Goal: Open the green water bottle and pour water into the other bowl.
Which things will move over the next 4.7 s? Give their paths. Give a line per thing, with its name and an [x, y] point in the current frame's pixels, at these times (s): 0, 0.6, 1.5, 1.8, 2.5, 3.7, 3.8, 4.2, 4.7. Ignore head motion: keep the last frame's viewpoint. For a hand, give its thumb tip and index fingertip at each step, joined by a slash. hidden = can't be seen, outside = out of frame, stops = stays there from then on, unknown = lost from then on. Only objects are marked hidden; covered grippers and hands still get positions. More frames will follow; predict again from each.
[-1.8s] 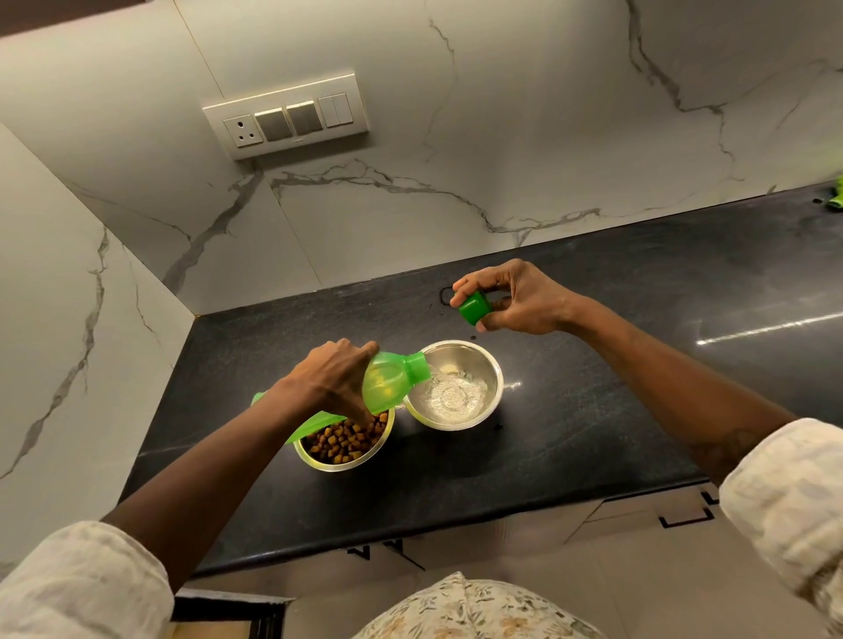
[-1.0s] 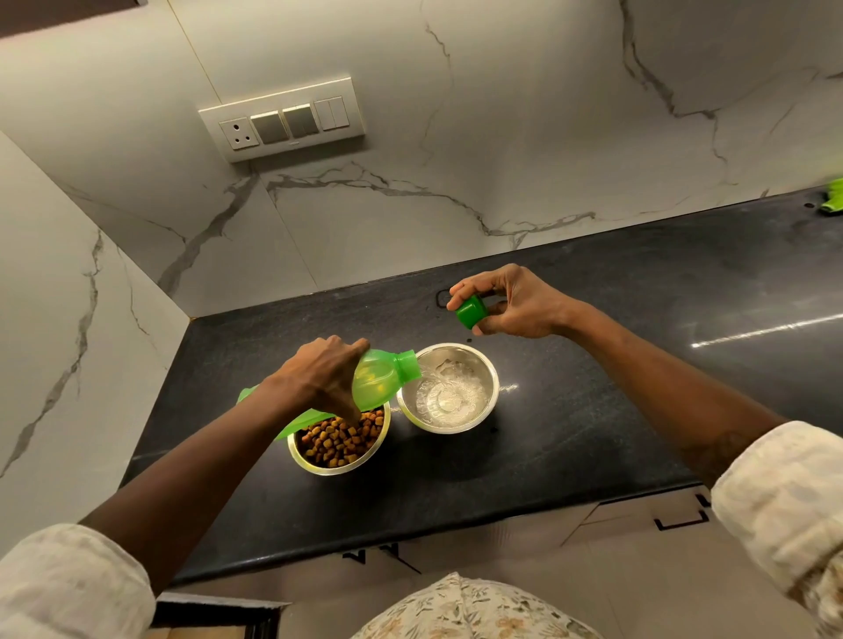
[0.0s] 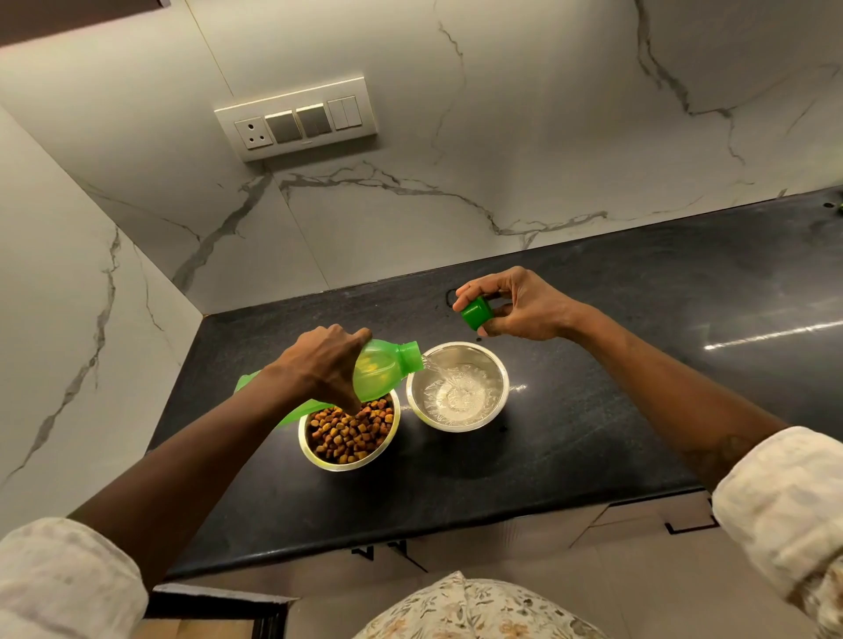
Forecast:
green plastic water bottle: [333, 379] [329, 372] [317, 358] [317, 352] [308, 343] [311, 334] [319, 345] [365, 376] [371, 363]
green bottle cap: [477, 314] [472, 315] [469, 315] [467, 312] [465, 309] [461, 304] [458, 301] [436, 291] [422, 274]
left hand: [362, 408]/[363, 336] [356, 402]/[361, 324] [344, 395]/[351, 311] [340, 389]/[350, 307] [333, 377]/[343, 293] [338, 367]/[346, 285] [346, 378]/[350, 295] [394, 391]/[384, 324] [400, 372]/[390, 309]
right hand: [485, 332]/[461, 307] [480, 334]/[457, 309] [477, 335]/[454, 307] [475, 334]/[453, 305] [473, 331]/[450, 302] [469, 326]/[447, 295] [465, 326]/[445, 288] [448, 314]/[428, 276] [439, 295]/[406, 259]

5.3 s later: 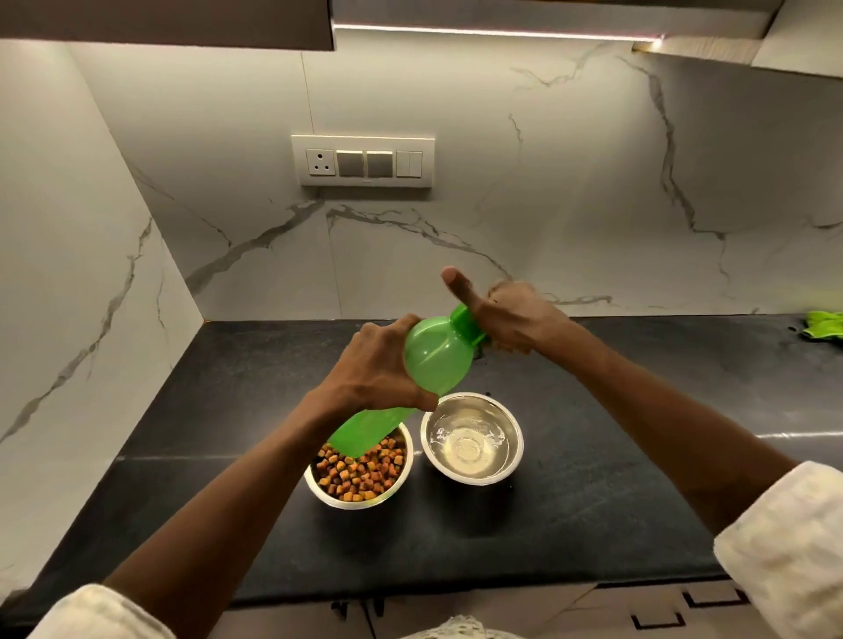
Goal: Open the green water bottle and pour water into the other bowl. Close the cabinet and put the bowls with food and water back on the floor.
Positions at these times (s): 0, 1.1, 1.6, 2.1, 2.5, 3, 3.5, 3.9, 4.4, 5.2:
green plastic water bottle: [406, 379] [406, 326] [451, 315] [475, 308] stops
green bottle cap: [469, 323] [450, 260] [470, 252] [483, 258] stops
brown cabinet door with instruction sheet: [806, 40] [806, 40] [806, 40] [806, 40] [806, 40] [806, 40] [806, 40] [806, 40] [806, 40] outside
left hand: [437, 393]/[423, 320] [431, 338]/[414, 276] [471, 317]/[452, 278] [487, 307]/[467, 287] [488, 307]/[467, 283] [487, 303]/[448, 248] [484, 283]/[466, 214] [588, 280]/[557, 179] outside unknown
right hand: [451, 271]/[482, 322] [437, 269]/[436, 240] [451, 264]/[468, 244] [470, 266]/[484, 247] [469, 267]/[484, 243] [484, 259]/[506, 224] [506, 247]/[540, 202] [588, 261]/[633, 193] unknown

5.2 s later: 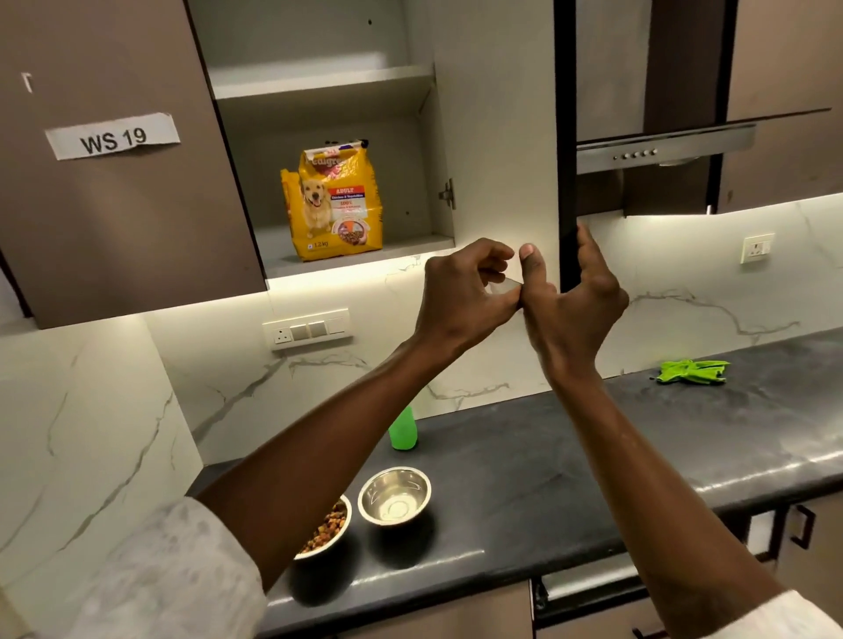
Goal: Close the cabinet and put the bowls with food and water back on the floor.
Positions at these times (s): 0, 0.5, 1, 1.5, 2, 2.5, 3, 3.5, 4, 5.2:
brown cabinet door with instruction sheet: [507, 138] [396, 159] [360, 180] [345, 193] [331, 201] [310, 284] [310, 284] [310, 284] hidden hidden
steel bowl of kibble: [321, 526] [321, 526] [321, 526] [321, 526] [321, 526] [321, 526] [321, 526] [315, 528] [306, 529] outside
steel water bowl: [394, 495] [394, 495] [394, 495] [394, 495] [394, 495] [394, 495] [394, 495] [394, 495] [395, 499] outside
left hand: [523, 282]/[498, 252] [351, 295]/[331, 275] [273, 293]/[243, 257] [269, 284]/[261, 257] [278, 283]/[268, 253] [274, 340]/[270, 312] [273, 439]/[268, 410] [284, 531]/[268, 534] [277, 561]/[284, 546] outside
right hand: [529, 242]/[573, 221] [344, 273]/[363, 252] [282, 280]/[282, 271] [285, 285]/[277, 265] [291, 286]/[283, 266] [292, 334]/[293, 316] [329, 409]/[327, 392] [399, 462]/[402, 448] [423, 484]/[426, 484] outside

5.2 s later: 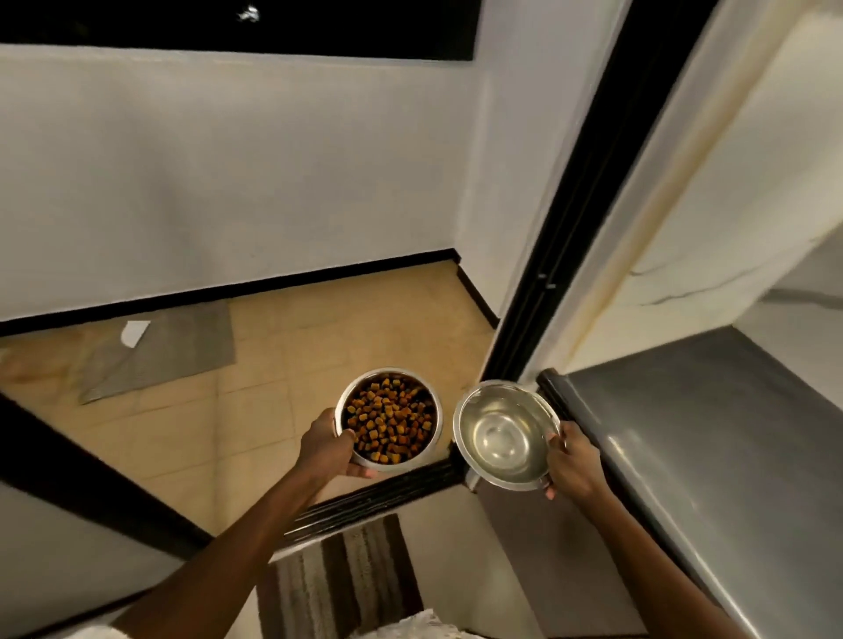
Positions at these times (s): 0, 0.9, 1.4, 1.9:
steel bowl of kibble: [389, 419] [269, 290] [262, 284] [284, 330]
steel water bowl: [507, 435] [339, 281] [314, 271] [317, 317]
left hand: [343, 436]/[344, 415] [253, 316]/[242, 303] [250, 297]/[243, 292] [278, 341]/[270, 337]
right hand: [544, 431]/[541, 436] [369, 278]/[367, 280] [331, 271]/[334, 271] [329, 320]/[333, 317]

